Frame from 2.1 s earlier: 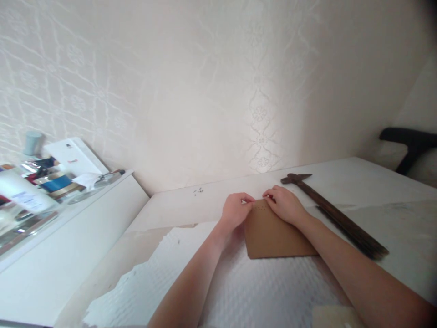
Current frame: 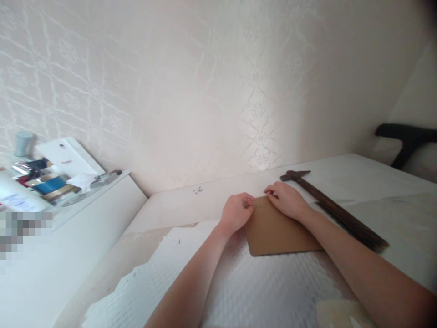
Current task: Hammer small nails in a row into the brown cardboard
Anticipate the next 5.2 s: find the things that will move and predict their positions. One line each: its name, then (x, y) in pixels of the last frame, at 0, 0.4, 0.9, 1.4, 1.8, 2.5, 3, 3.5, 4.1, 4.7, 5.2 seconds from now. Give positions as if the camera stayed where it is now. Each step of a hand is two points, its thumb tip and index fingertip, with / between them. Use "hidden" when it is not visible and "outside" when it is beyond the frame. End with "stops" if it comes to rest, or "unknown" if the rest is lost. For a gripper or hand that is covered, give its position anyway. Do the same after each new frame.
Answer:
hammer with dark wooden handle: (326, 202) (327, 199) (313, 187) (303, 190) (301, 190) (302, 191) stops
left hand: (249, 208)/(255, 203) (250, 202)/(255, 203) (245, 193)/(252, 198) (244, 193)/(251, 197) (244, 197)/(251, 198) (244, 201)/(251, 200) stops
right hand: (270, 193)/(265, 194) (307, 184)/(310, 176) (291, 179)/(286, 166) (283, 190)/(269, 184) (282, 192)/(265, 187) stops

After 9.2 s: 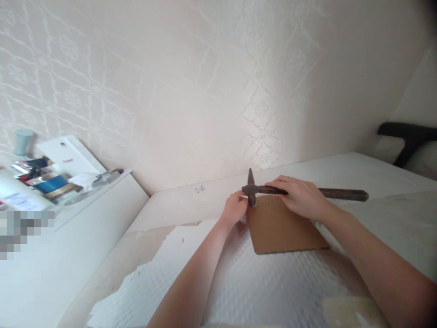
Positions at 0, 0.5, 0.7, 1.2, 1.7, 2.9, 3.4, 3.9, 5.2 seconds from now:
hammer with dark wooden handle: (303, 191) (303, 191) (304, 191) (305, 189) (307, 189) (303, 191) (303, 191) (305, 189) (326, 195)
right hand: (282, 192)/(266, 187) (282, 192)/(265, 187) (283, 192)/(266, 187) (283, 191)/(267, 185) (284, 190)/(268, 184) (282, 192)/(266, 188) (282, 192)/(266, 187) (284, 190)/(267, 184) (298, 183)/(295, 175)

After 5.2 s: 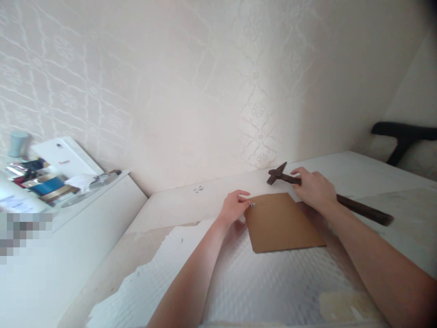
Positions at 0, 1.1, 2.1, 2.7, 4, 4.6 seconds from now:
small silver nail: hidden hidden (195, 189) (248, 181) (258, 201) (257, 202)
left hand: (250, 204)/(250, 197) (239, 196)/(244, 192) (193, 191)/(193, 189) (245, 185)/(248, 183) (255, 204)/(258, 203) (254, 200)/(258, 204)
right hand: (295, 182)/(292, 174) (294, 185)/(291, 181) (275, 186)/(269, 185) (277, 185)/(271, 183) (278, 185)/(272, 183) (296, 185)/(293, 178)

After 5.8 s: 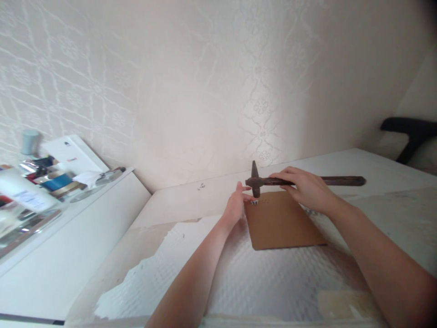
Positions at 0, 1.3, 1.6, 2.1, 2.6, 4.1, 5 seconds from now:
left hand: (239, 181)/(253, 190) (241, 181)/(257, 201) (241, 182)/(257, 197) (241, 182)/(257, 199) (241, 181)/(257, 196) (243, 182)/(257, 198) (243, 182)/(255, 194)

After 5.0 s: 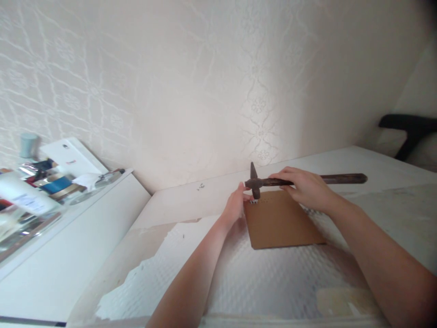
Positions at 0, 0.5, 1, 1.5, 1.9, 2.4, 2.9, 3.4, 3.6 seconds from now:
hammer with dark wooden handle: (305, 180) (305, 181) (305, 183) (325, 188) (333, 192) (332, 193) (327, 196) stops
left hand: (242, 182)/(255, 193) (241, 181)/(256, 198) (242, 182)/(256, 197) (242, 182)/(254, 190) (241, 182)/(251, 189) (232, 185)/(235, 188) (195, 191)/(196, 189) (199, 186)/(197, 186) (200, 186)/(198, 187)
right hand: (287, 185)/(268, 182) (287, 185)/(268, 182) (288, 186)/(268, 183) (296, 179)/(292, 164) (304, 178)/(305, 168) (309, 178)/(305, 171) (269, 188)/(266, 184) (268, 190)/(263, 190) (267, 190)/(262, 190)

